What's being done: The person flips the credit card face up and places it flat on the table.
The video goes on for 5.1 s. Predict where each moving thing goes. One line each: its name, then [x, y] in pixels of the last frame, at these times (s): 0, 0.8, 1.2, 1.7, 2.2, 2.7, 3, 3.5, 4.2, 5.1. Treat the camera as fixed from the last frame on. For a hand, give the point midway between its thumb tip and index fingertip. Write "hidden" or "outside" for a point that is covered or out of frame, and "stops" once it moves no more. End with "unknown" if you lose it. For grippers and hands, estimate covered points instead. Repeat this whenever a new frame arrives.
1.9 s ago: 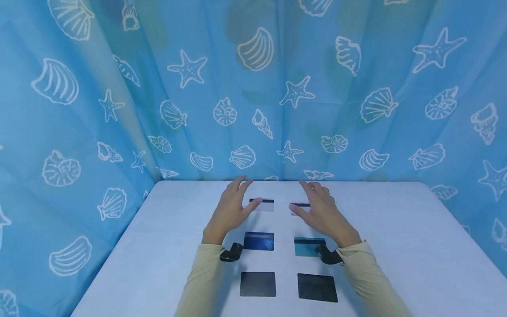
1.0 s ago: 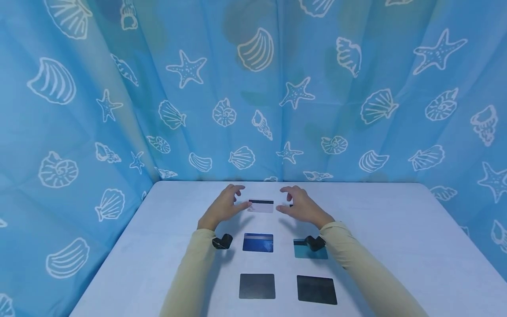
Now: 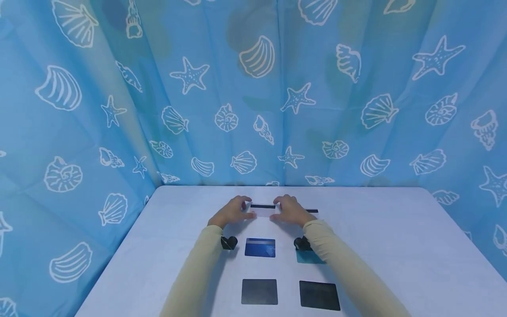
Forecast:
left hand: [258, 205] [258, 209] [258, 209] [258, 209] [258, 209] [258, 209] [260, 208] [266, 208] [273, 209] [274, 209]

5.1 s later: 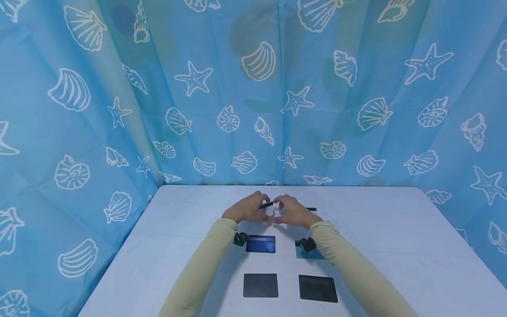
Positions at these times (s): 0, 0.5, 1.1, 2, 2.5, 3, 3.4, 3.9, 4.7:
left hand: [274, 208] [274, 206] [275, 205] [274, 204] [272, 204] [267, 200] [265, 200] [262, 202] [258, 207]

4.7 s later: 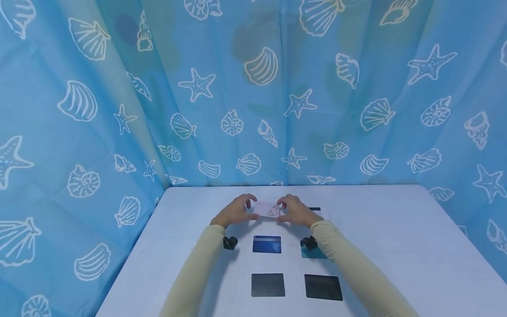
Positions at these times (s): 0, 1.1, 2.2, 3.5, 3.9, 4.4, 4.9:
left hand: [263, 207] [263, 212] [263, 212] [262, 211] [261, 209] [269, 201] [284, 203]
right hand: [279, 211] [280, 213] [280, 213] [280, 212] [288, 203] [306, 198] [316, 202]

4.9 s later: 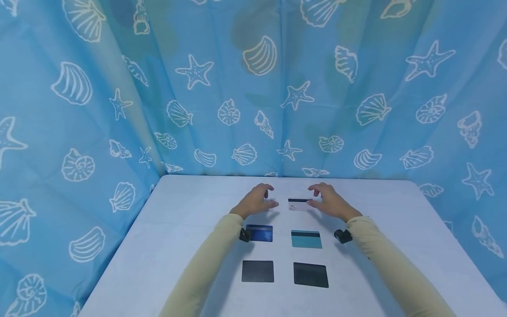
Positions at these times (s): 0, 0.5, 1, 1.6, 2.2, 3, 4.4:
left hand: [279, 195] [289, 199] [292, 202] [294, 204] stops
right hand: [310, 194] [312, 201] [312, 203] [312, 205] stops

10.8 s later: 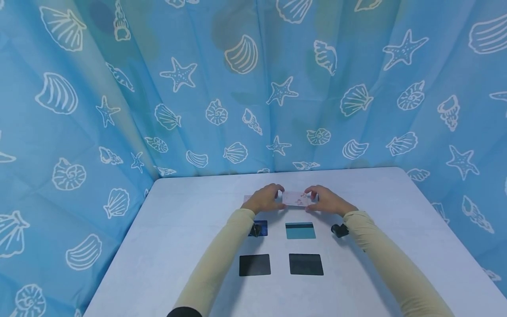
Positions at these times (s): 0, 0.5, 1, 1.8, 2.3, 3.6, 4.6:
left hand: [288, 197] [287, 198] [287, 200] [287, 201] [287, 201] [283, 198] [264, 205]
right hand: [307, 199] [306, 199] [305, 200] [305, 201] [305, 201] [305, 194] [284, 197]

